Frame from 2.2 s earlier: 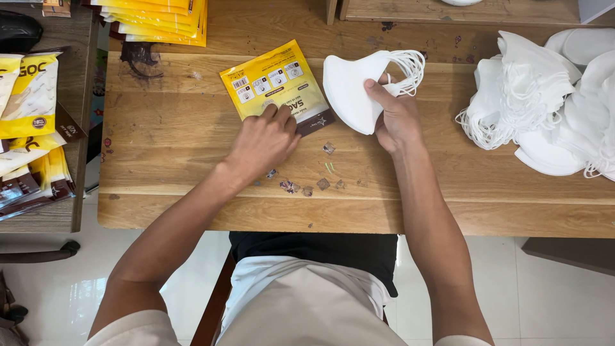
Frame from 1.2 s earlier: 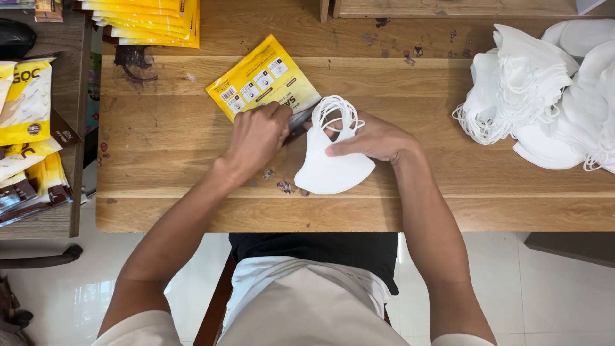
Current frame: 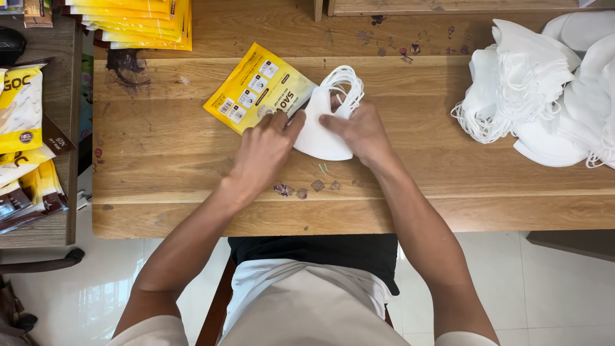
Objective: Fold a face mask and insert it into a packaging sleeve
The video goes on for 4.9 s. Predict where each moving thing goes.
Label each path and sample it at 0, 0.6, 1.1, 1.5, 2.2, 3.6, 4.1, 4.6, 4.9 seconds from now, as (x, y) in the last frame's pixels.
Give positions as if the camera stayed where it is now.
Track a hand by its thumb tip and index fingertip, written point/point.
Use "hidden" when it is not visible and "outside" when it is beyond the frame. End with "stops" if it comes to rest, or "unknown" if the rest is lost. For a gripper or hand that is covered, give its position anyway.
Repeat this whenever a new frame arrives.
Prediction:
bunch of folded white face masks: (325, 125) (329, 119) (328, 114) (330, 117) (343, 117) (341, 126) (341, 126) (343, 125) (343, 121)
yellow Sao Vang packaging sleeve: (260, 93) (270, 92) (269, 91) (274, 80) (285, 72) (284, 84) (279, 77) (285, 70) (291, 56)
left hand: (279, 129)/(302, 119) (295, 119)/(312, 106) (307, 101)/(303, 91) (303, 91)/(320, 70) (317, 93)/(332, 83) (316, 102)/(332, 77) (321, 99)/(339, 74) (328, 100)/(339, 77) (331, 100)/(336, 82)
right hand: (322, 124)/(325, 111) (320, 114)/(334, 92) (322, 107)/(336, 82) (327, 123)/(337, 113) (341, 90)/(344, 83) (333, 93)/(341, 101) (333, 89)/(340, 92) (336, 87)/(344, 88) (337, 84)/(345, 84)

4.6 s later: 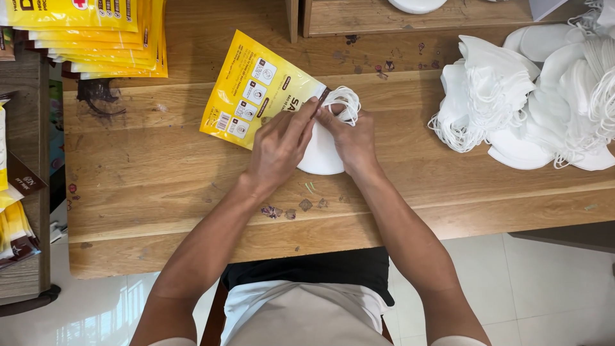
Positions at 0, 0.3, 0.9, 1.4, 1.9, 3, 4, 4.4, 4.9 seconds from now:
bunch of folded white face masks: (324, 142) (324, 139) (332, 128) (326, 123) (322, 104) (322, 113) hidden hidden hidden
yellow Sao Vang packaging sleeve: (262, 94) (267, 80) (294, 64) (282, 62) (266, 59) (277, 60) (299, 65) (298, 68) (289, 63)
left hand: (308, 119)/(316, 99) (310, 120)/(314, 103) (322, 110)/(301, 87) (310, 112)/(290, 90) (305, 110)/(283, 88) (315, 114)/(305, 107) (325, 129)/(317, 112) (314, 111)/(314, 102) (309, 112)/(308, 103)
right hand: (314, 105)/(322, 106) (315, 104)/(323, 102) (336, 95)/(344, 96) (331, 97)/(339, 89) (325, 104)/(328, 105) (327, 101)/(330, 100) (310, 113)/(314, 106) (305, 117)/(308, 109) (324, 107)/(321, 96)

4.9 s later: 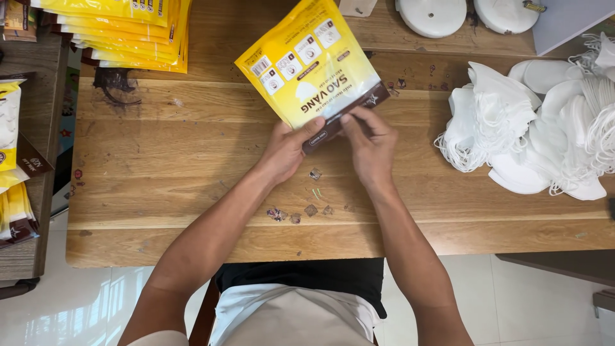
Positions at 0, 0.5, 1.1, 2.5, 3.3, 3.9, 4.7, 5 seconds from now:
yellow Sao Vang packaging sleeve: (312, 71) (313, 75) (324, 83) (328, 86) (315, 76) (319, 80) (314, 76) (311, 77)
left hand: (327, 120)/(325, 111) (330, 124)/(323, 110) (337, 128)/(335, 114) (342, 142)/(346, 127) (330, 131)/(326, 115) (338, 133)/(328, 113) (335, 131)/(323, 113) (333, 129)/(320, 114)
right hand: (341, 116)/(339, 106) (372, 101)/(390, 86) (360, 112)/(383, 85) (374, 106)/(369, 104) (369, 112)/(363, 101) (374, 102)/(368, 109) (345, 112)/(346, 115) (343, 113)/(342, 112)

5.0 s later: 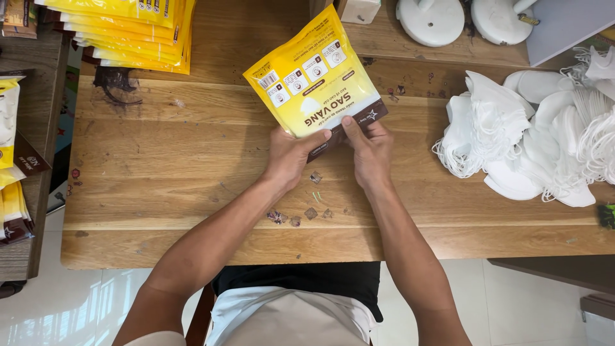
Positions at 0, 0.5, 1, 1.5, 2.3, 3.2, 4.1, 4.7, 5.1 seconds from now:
yellow Sao Vang packaging sleeve: (314, 82) (318, 80) (320, 80) (332, 70) (326, 70) (333, 73) (338, 79) (348, 94) (324, 111)
left hand: (335, 133)/(322, 118) (340, 137)/(327, 120) (341, 136)/(330, 120) (327, 131)/(316, 110) (325, 130)/(311, 109) (326, 133)/(314, 110) (331, 133)/(319, 109) (345, 138)/(347, 132) (306, 99)/(306, 117)
right hand: (344, 117)/(344, 116) (335, 124)/(336, 119) (334, 125)/(334, 123) (340, 119)/(341, 119) (354, 117)/(353, 116) (376, 109)/(377, 112) (342, 120)/(345, 125) (313, 153)/(318, 134) (375, 105)/(363, 107)

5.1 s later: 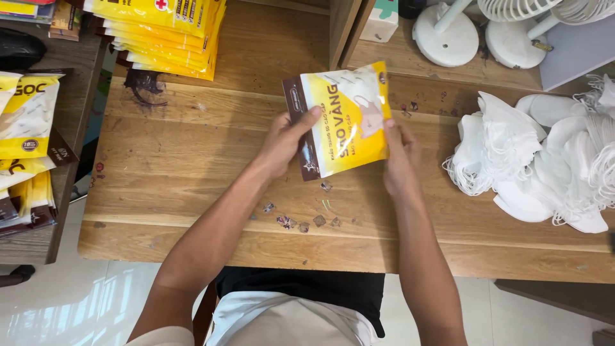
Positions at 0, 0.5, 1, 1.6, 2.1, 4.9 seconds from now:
yellow Sao Vang packaging sleeve: (338, 121) (340, 95) (207, 8) outside outside outside
left hand: (323, 108)/(321, 125) (341, 136)/(340, 132) (210, 35)/(215, 35) outside outside/(139, 31) unknown
right hand: (388, 118)/(376, 120) (370, 124)/(364, 126) (353, 133)/(343, 132) (342, 137)/(335, 138) (338, 141)/(333, 142) (325, 144)/(320, 147)

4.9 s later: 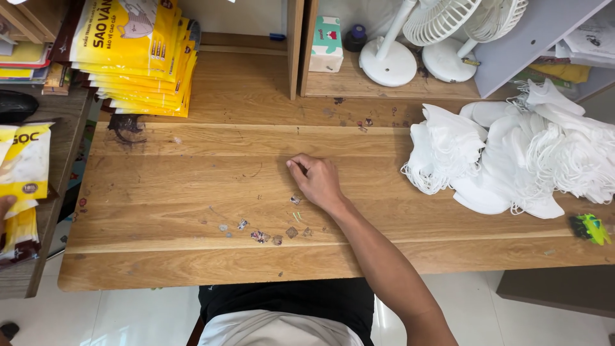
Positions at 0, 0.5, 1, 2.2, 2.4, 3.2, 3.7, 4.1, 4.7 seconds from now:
yellow Duy Ngoc packaging sleeve: hidden hidden hidden (251, 150) (255, 149) (259, 170) (209, 172) (182, 178) (183, 183)
right hand: (291, 163)/(287, 166) (290, 164)/(287, 166) (290, 165)/(287, 165) (310, 150)/(310, 148) (307, 152)/(305, 153) (294, 171)/(295, 157) (343, 140)/(341, 133) (446, 122)/(449, 112) (457, 131)/(447, 136)

